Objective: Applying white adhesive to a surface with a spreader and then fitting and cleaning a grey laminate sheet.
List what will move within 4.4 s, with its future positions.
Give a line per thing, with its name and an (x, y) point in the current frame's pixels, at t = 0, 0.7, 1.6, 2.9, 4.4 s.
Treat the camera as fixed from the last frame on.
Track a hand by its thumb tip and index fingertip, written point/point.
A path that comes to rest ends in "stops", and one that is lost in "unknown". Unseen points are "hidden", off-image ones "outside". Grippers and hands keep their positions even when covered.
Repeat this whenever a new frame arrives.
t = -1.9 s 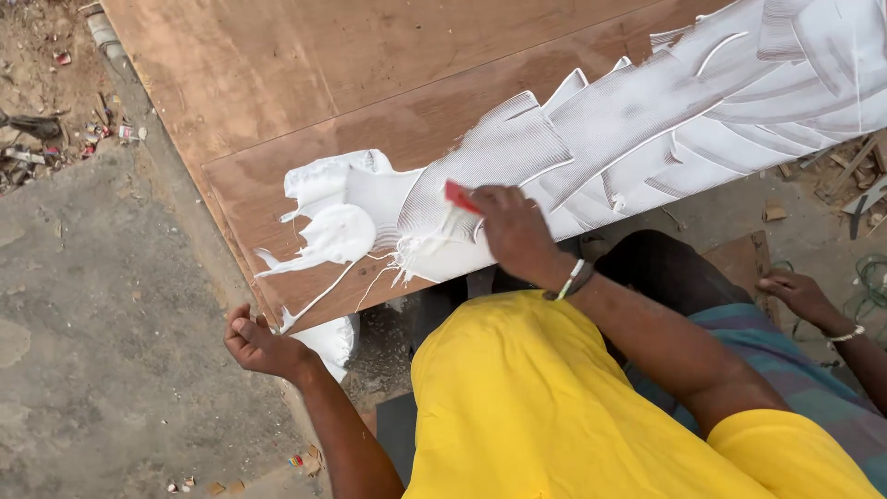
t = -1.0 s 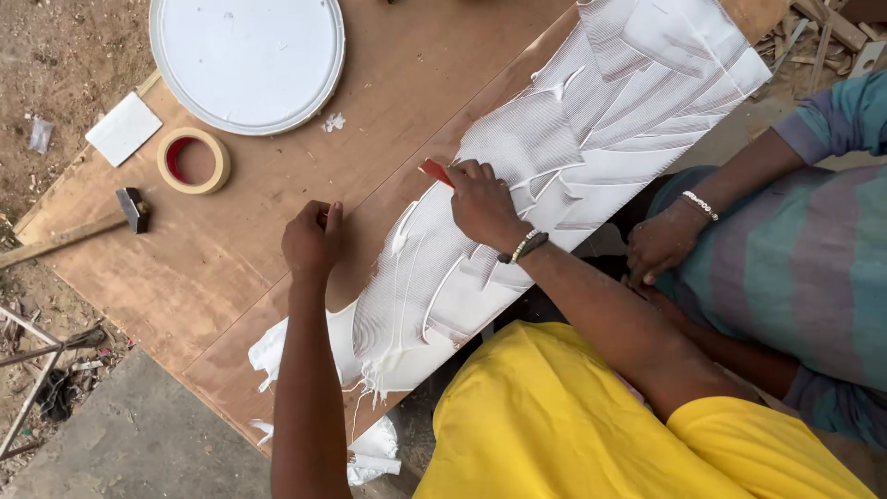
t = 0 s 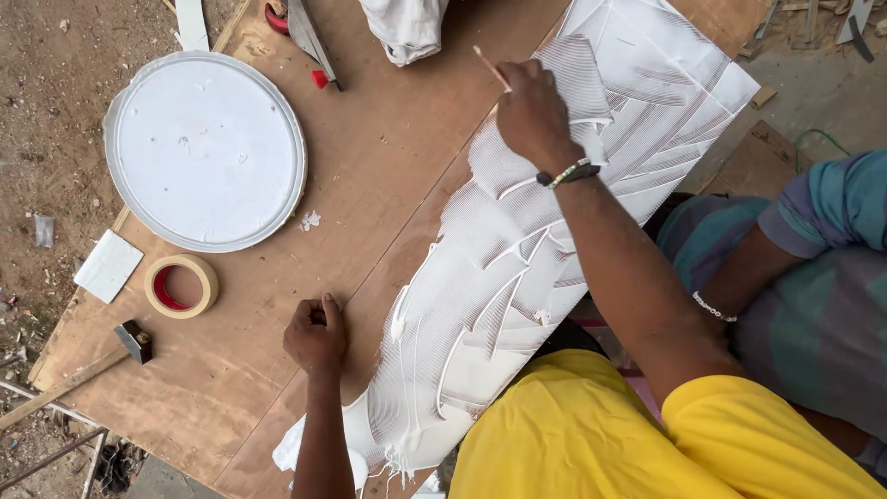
red plastic spreader card: (492, 69) (558, 58) (445, 159) (468, 229) (403, 298)
right hand: (504, 99)/(503, 69) (560, 97)/(576, 68) (466, 191)/(457, 154) (490, 257)/(478, 222) (434, 305)/(417, 276)

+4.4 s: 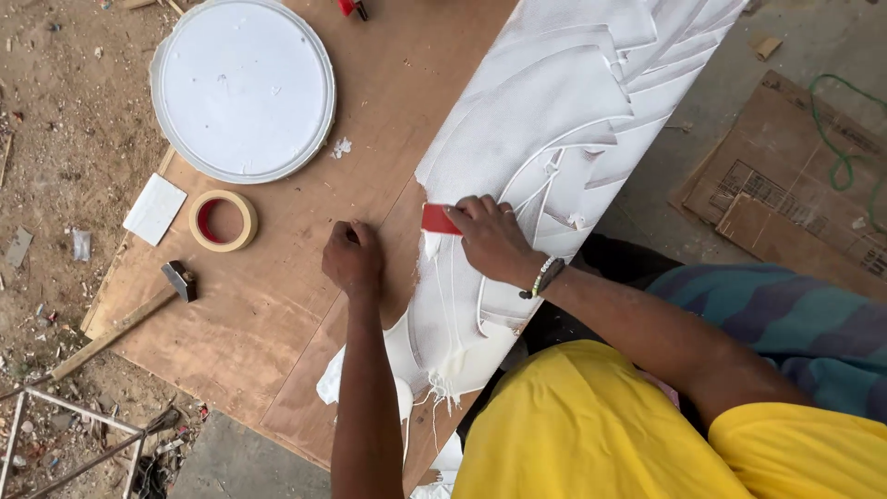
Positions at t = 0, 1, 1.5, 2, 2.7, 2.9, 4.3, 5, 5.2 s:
red plastic spreader card: (442, 219) (402, 234) (450, 379) (504, 371) (660, 106) (673, 59) (477, 245) (371, 498) (396, 389)
left hand: (358, 218)/(360, 234) outside outside outside outside outside outside stops
right hand: (472, 224)/(454, 195) (419, 259)/(421, 229) (480, 391)/(451, 371) (531, 381)/(506, 363) (675, 135)/(657, 106) (682, 84)/(677, 57) (478, 275)/(497, 243) outside/(362, 490) (425, 412)/(395, 381)

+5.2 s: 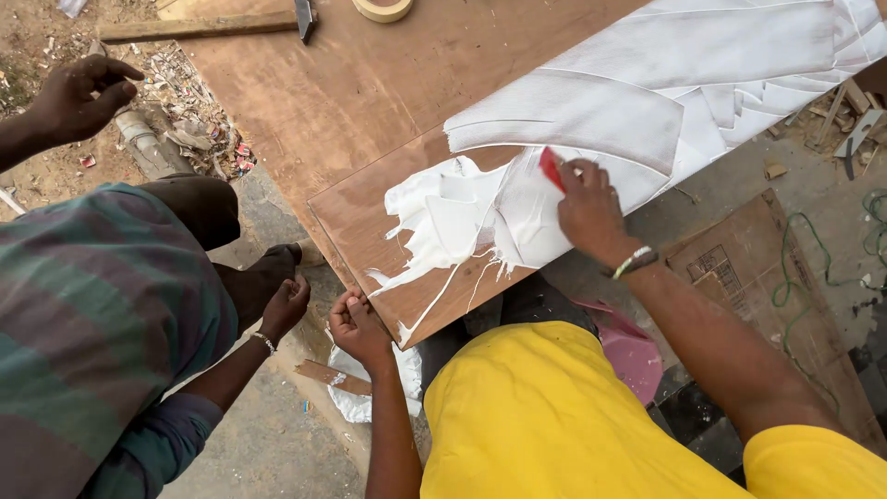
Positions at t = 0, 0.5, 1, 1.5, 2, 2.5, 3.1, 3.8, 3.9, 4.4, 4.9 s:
red plastic spreader card: (553, 169) (483, 206) (603, 151) (567, 116) (422, 309) (467, 329) (444, 346) (513, 338) (490, 322) (515, 270) (585, 165)
left hand: (351, 300)/(353, 294) (380, 340)/(378, 336) (403, 327)/(373, 344) (414, 327)/(391, 338) (442, 371)/(422, 379) (423, 379)/(409, 382) (423, 375)/(423, 366) (466, 365)/(466, 356) (477, 359)/(476, 351) (495, 348)/(493, 342) (485, 347)/(485, 340)
right hand: (568, 205)/(560, 159) (509, 232)/(489, 195) (630, 173)/(610, 140) (571, 147)/(579, 108) (457, 310)/(426, 291) (498, 331)/(459, 327) (475, 342)/(435, 347) (530, 330)/(497, 340) (517, 308)/(485, 320) (543, 259)/(506, 270) (610, 172)/(590, 161)

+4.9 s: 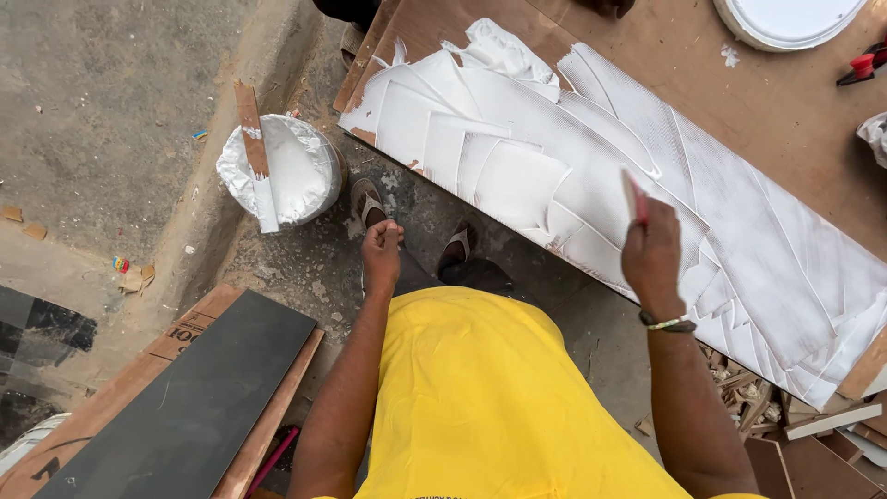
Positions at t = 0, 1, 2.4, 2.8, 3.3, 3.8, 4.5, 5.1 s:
red plastic spreader card: (635, 198) (462, 72) (364, 175) (575, 140) (553, 60) (446, 19) outside outside
left hand: (392, 224)/(395, 223) (298, 205)/(303, 206) (314, 227)/(320, 224) (487, 210)/(482, 178) (519, 99)/(518, 86) (420, 1)/outside (338, 92)/(339, 88) (346, 104)/(346, 100)
right hand: (640, 222)/(640, 201) (464, 113)/(475, 68) (397, 202)/(370, 161) (576, 151)/(615, 114) (547, 83)/(604, 55) (472, 42)/(479, 14) outside outside

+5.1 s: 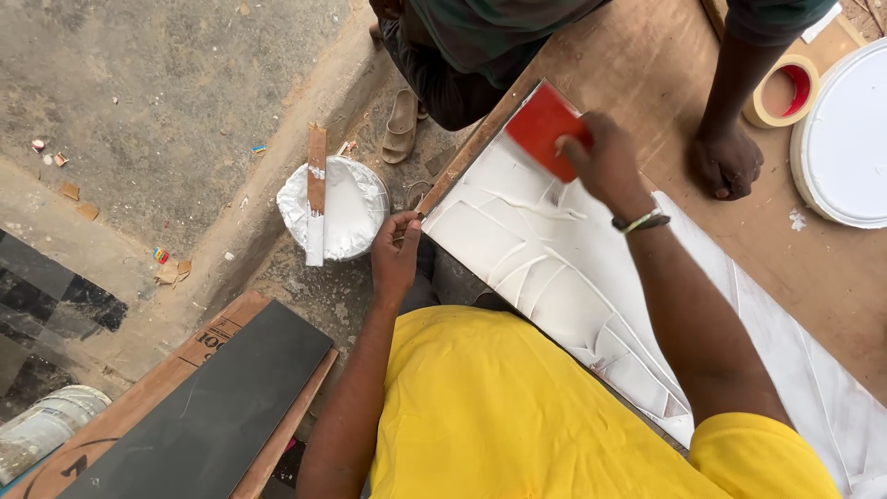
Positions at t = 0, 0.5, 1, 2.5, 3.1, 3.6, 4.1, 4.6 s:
red plastic spreader card: (549, 132) (571, 100) (558, 103) (602, 109) (659, 135) (706, 158) (722, 195) (763, 262)
left hand: (416, 223)/(416, 216) (418, 223)/(418, 217) (423, 225)/(421, 217) (425, 230)/(422, 221) (422, 222)/(420, 214) (425, 217)/(421, 211) (425, 216)/(422, 210) (435, 219)/(423, 204)
right hand: (561, 143)/(577, 129) (580, 106)/(599, 108) (566, 107)/(585, 111) (610, 118)/(628, 127) (663, 142)/(681, 152) (709, 164)/(725, 173) (720, 200)/(735, 215) (766, 265)/(781, 277)

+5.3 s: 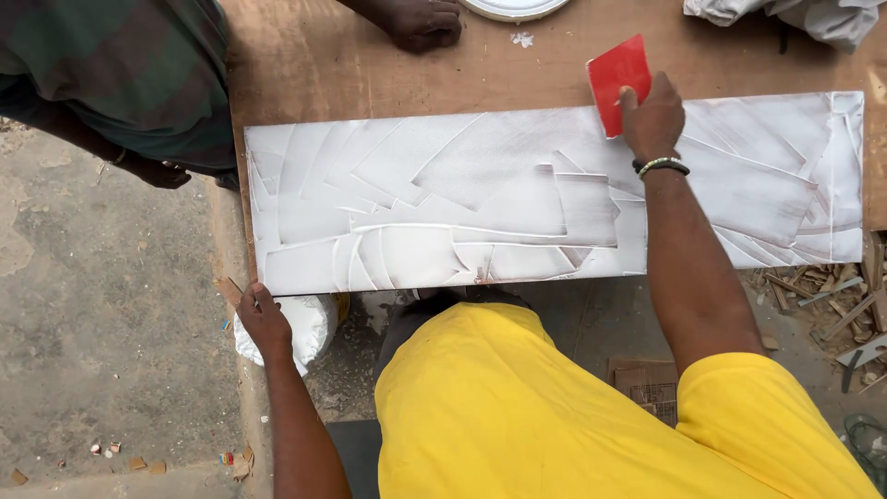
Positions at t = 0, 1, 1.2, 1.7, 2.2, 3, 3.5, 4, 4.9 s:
red plastic spreader card: (619, 85) (642, 128) (814, 82) (791, 106) (756, 133) outside outside (720, 170) (366, 194)
left hand: (258, 284)/(260, 280) (404, 290)/(369, 307) (464, 290)/(436, 296) (497, 265)/(476, 270) (506, 264)/(484, 270) (517, 258)/(498, 260) (558, 272)/(551, 276) (724, 250)/(715, 226) (341, 282)/(295, 283)
right hand: (615, 87)/(637, 87) (651, 134)/(666, 130) (820, 87)/(841, 83) (801, 112)/(823, 111) (763, 141)/(782, 140) outside outside (740, 185)/(755, 150) (383, 195)/(374, 188)

